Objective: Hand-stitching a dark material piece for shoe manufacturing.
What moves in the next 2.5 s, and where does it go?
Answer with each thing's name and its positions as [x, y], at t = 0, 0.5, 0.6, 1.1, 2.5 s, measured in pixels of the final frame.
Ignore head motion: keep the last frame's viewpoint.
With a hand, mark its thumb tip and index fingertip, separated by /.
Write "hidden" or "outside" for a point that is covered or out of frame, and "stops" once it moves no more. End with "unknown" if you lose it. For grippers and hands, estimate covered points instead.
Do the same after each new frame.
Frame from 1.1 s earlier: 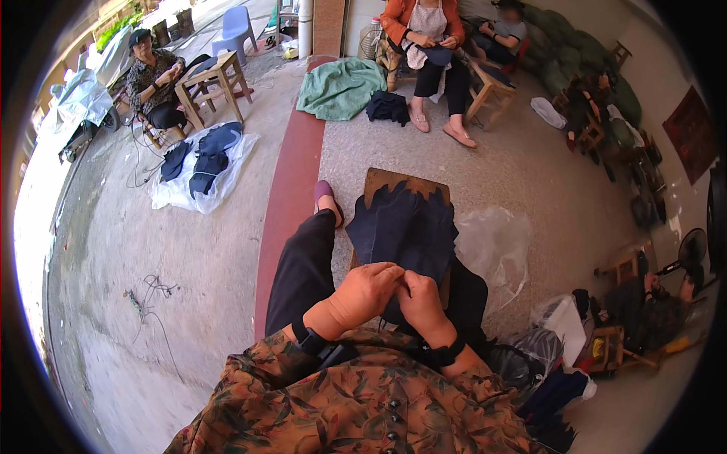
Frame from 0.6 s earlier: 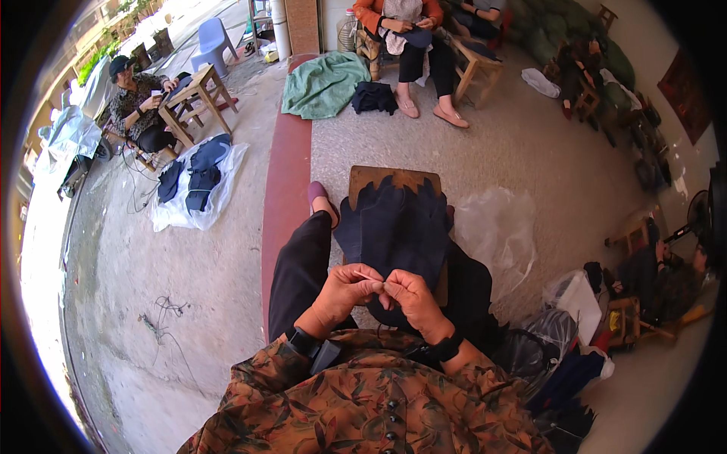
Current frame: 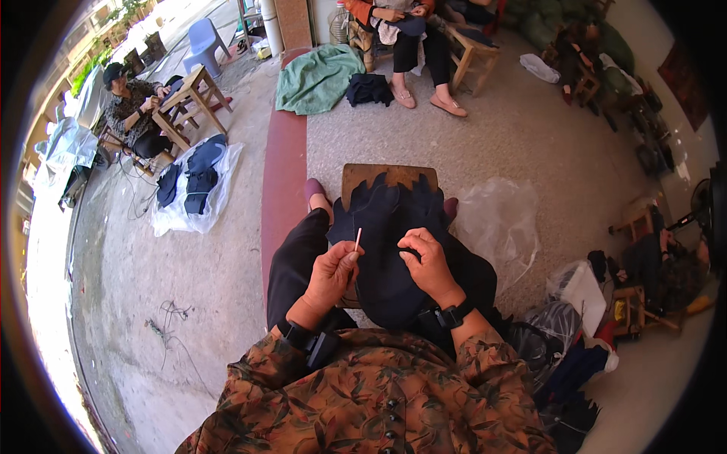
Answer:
thin pink stick tool: [358, 241] [376, 252] [374, 251] [392, 268] [405, 262]
left hand: [355, 254]/[361, 255] [369, 267]/[370, 269] [367, 265]/[368, 267] [388, 283]/[384, 283] [379, 277]/[383, 248]
right hand: [405, 252]/[405, 245] [428, 240]/[428, 238] [428, 244]/[429, 243] [384, 280]/[381, 282] [411, 269]/[416, 270]

